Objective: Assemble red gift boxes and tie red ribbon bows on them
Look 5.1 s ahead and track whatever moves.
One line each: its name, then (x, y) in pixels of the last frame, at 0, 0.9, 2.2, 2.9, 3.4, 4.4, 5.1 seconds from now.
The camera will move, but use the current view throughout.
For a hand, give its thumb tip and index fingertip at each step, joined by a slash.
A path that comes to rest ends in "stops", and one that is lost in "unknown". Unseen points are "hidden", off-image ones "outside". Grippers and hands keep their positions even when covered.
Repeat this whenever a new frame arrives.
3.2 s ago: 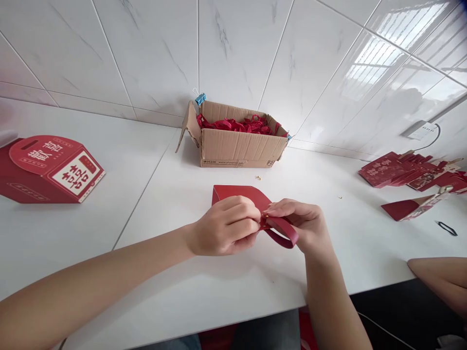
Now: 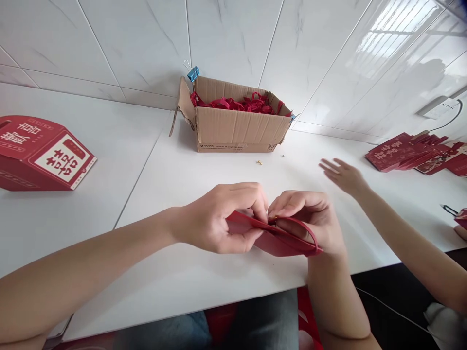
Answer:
red triangular gift box with strap loop: (276, 238) (274, 231) (264, 232) (263, 230) (256, 216) stops
left hand: (258, 232)/(263, 233) (258, 225)/(262, 216) (261, 203)/(268, 201) (261, 201)/(265, 199) (252, 189)/(252, 171) (264, 194)/(257, 200) (260, 191)/(242, 199)
right hand: (278, 227)/(284, 219) (282, 217)/(287, 211) (277, 202)/(283, 206) (286, 201)/(278, 203) (274, 199)/(271, 188) stops

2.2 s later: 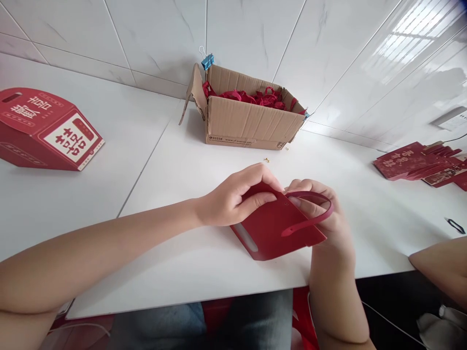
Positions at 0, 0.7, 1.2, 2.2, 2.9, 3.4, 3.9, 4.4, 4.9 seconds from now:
red triangular gift box with strap loop: (274, 227) (273, 226) (267, 211) (269, 213) (268, 215) (269, 216) (269, 220) stops
left hand: (273, 198)/(281, 196) (273, 196)/(278, 194) (265, 183)/(268, 164) (277, 190)/(267, 195) (272, 186)/(253, 192) (276, 190)/(275, 185) (279, 203)/(282, 196) (280, 199)/(281, 196) (277, 198)/(282, 197)
right hand: (290, 199)/(296, 203) (299, 199)/(291, 199) (286, 195)/(284, 184) (285, 195)/(281, 188) (284, 195)/(282, 184) (286, 193)/(287, 179) (287, 196)/(293, 179) stops

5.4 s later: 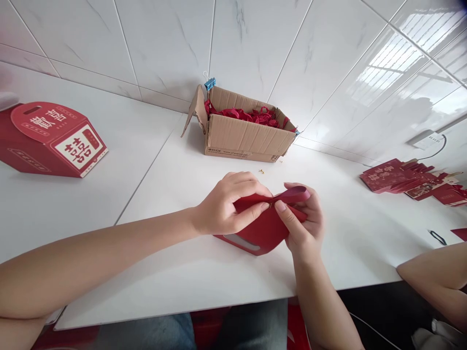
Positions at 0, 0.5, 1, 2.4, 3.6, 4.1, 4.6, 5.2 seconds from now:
red triangular gift box with strap loop: (260, 227) (260, 227) (260, 225) (261, 226) (258, 188) (302, 180) (340, 181) (340, 181)
left hand: (267, 205)/(274, 205) (264, 201)/(269, 199) (264, 202)/(268, 202) (267, 206)/(266, 205) (229, 184)/(239, 184) (233, 188)/(241, 185) (232, 189)/(240, 184) (150, 201)/(134, 168)
right hand: (278, 204)/(283, 190) (266, 208)/(286, 186) (273, 203)/(287, 187) (278, 201)/(291, 192) (223, 223)/(218, 210) (263, 181)/(266, 177) (283, 176)/(282, 173) (273, 174)/(277, 169)

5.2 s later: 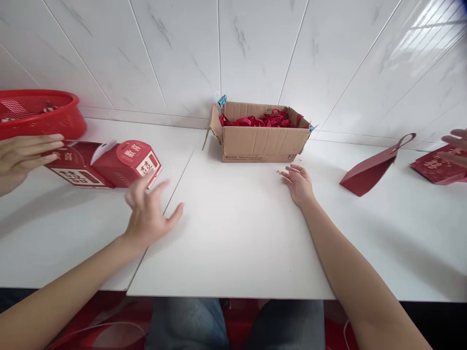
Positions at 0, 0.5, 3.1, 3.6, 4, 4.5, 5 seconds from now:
red gift box with rounded slotted flaps: (130, 165) (130, 162) (226, 184) stops
red gift box with cord handle: (79, 165) (66, 162) (195, 158) stops
long red satin ribbon: hidden hidden hidden hidden hidden (278, 91) (433, 109)
looped red satin ribbon: hidden hidden hidden hidden hidden (265, 117) (269, 137)
left hand: (182, 203)/(168, 178) (152, 173)/(115, 153) (194, 173)/(166, 140) (192, 170)/(165, 140) (191, 169)/(166, 140) (191, 169)/(165, 141) (191, 167)/(162, 139)
right hand: (289, 171)/(294, 167) (289, 170)/(291, 168) (264, 146)/(265, 138) unknown

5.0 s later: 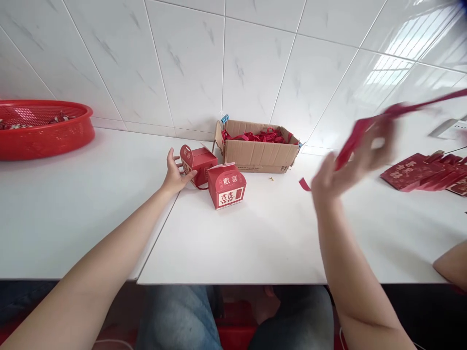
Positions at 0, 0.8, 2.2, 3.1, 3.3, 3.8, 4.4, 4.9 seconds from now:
red gift box with rounded slotted flaps: (227, 186) (226, 185) (239, 220) (241, 216) (241, 217) (242, 217) stops
long red satin ribbon: (361, 131) (302, 186) (299, 183) (286, 200) (286, 202) (286, 203) (282, 208) (278, 202)
looped red satin ribbon: (265, 149) (272, 176) stops
left hand: (196, 172)/(171, 148) (231, 196)/(215, 165) (229, 196)/(231, 197) (235, 238)/(244, 200) (234, 240)/(237, 197) (235, 242)/(235, 198) (246, 199)/(246, 201) (238, 196)/(236, 202)
right hand: (322, 152)/(344, 125) (284, 192)/(277, 189) (286, 210)/(270, 208) (275, 206)/(269, 199) (275, 210)/(267, 206) (274, 210)/(266, 206) (262, 214)/(262, 213) (262, 204)/(255, 195)

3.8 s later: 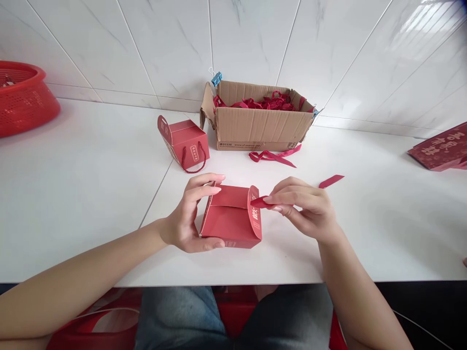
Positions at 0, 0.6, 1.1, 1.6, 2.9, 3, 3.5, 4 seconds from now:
red gift box with rounded slotted flaps: (232, 216) (233, 221) (232, 223) (232, 225) (236, 230) (239, 230) (243, 198) (229, 173)
long red satin ribbon: (294, 199) (288, 206) (283, 201) (274, 207) (274, 213) (276, 213) (235, 166) (229, 148)
left hand: (224, 246)/(219, 193) (236, 193)/(238, 193) (222, 192)/(219, 200) (224, 236)/(192, 231) (203, 188)/(200, 207) (206, 177)/(205, 194) (171, 15)/(189, 70) (161, 19)/(176, 62)
right hand: (275, 207)/(265, 204) (259, 213)/(258, 213) (259, 203)/(249, 189) (231, 201)/(247, 207) (205, 202)/(208, 189) (209, 214)/(205, 177) (222, 186)/(218, 155) (252, 181)/(245, 149)

